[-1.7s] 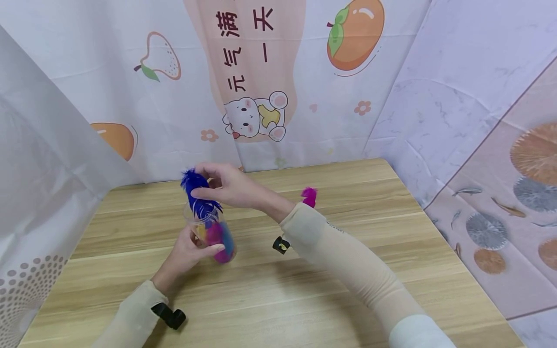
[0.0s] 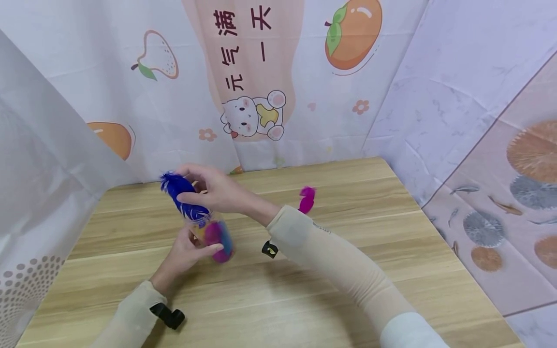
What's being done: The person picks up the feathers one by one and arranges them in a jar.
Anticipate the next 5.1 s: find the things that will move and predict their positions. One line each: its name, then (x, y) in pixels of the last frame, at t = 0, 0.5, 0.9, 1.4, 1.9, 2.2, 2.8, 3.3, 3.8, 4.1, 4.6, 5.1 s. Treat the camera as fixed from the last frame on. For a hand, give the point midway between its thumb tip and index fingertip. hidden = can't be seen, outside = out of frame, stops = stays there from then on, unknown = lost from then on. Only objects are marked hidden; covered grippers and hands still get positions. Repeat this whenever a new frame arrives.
dark blue feather: (185, 198) (187, 198) (188, 198) (188, 202) (190, 204) (194, 212) (212, 238) stops
right hand: (170, 191) (170, 190) (171, 190) (172, 191) (176, 187) (178, 186) (186, 185) (223, 180) (269, 179) (283, 182) (301, 190) (305, 196)

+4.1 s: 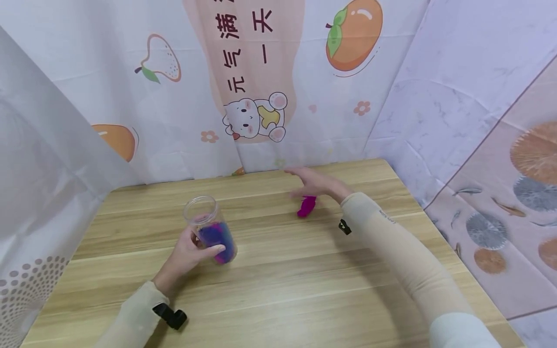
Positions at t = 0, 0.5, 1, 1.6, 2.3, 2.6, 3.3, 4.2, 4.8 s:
right hand: (284, 183) (303, 192) (306, 197) (307, 199) (303, 200) stops

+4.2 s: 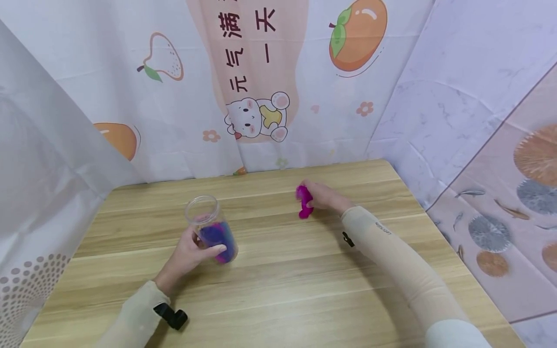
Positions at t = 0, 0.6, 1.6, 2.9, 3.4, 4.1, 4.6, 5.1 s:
magenta feather: (305, 201) (303, 203) (298, 204) (283, 192) (280, 191) (274, 189) (274, 187) (277, 191)
right hand: (302, 199) (301, 200) (300, 204) (283, 195) (278, 194) (273, 194) (272, 194) (269, 199)

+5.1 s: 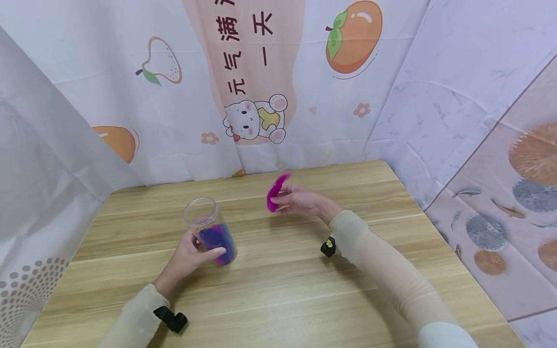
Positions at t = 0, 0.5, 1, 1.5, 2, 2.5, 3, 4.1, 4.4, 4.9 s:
magenta feather: (276, 192) (275, 188) (275, 189) (266, 185) (257, 183) (252, 180) (247, 187) (227, 181) (220, 179) (210, 180)
right hand: (268, 201) (266, 200) (265, 202) (261, 196) (251, 200) (240, 201) (237, 206) (220, 203) (212, 202) (204, 201)

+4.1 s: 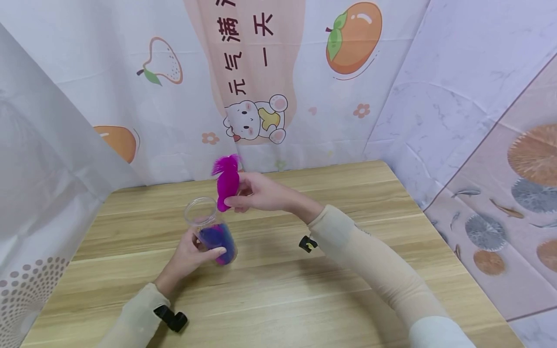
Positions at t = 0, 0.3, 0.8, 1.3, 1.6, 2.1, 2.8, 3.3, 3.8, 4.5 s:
magenta feather: (227, 181) (220, 179) (211, 179) (204, 180) (205, 189) (194, 194) (191, 192) (189, 191) (179, 205) (181, 199)
right hand: (221, 203) (213, 201) (205, 201) (200, 203) (197, 205) (199, 213) (198, 213) (196, 214) (193, 212) (196, 209)

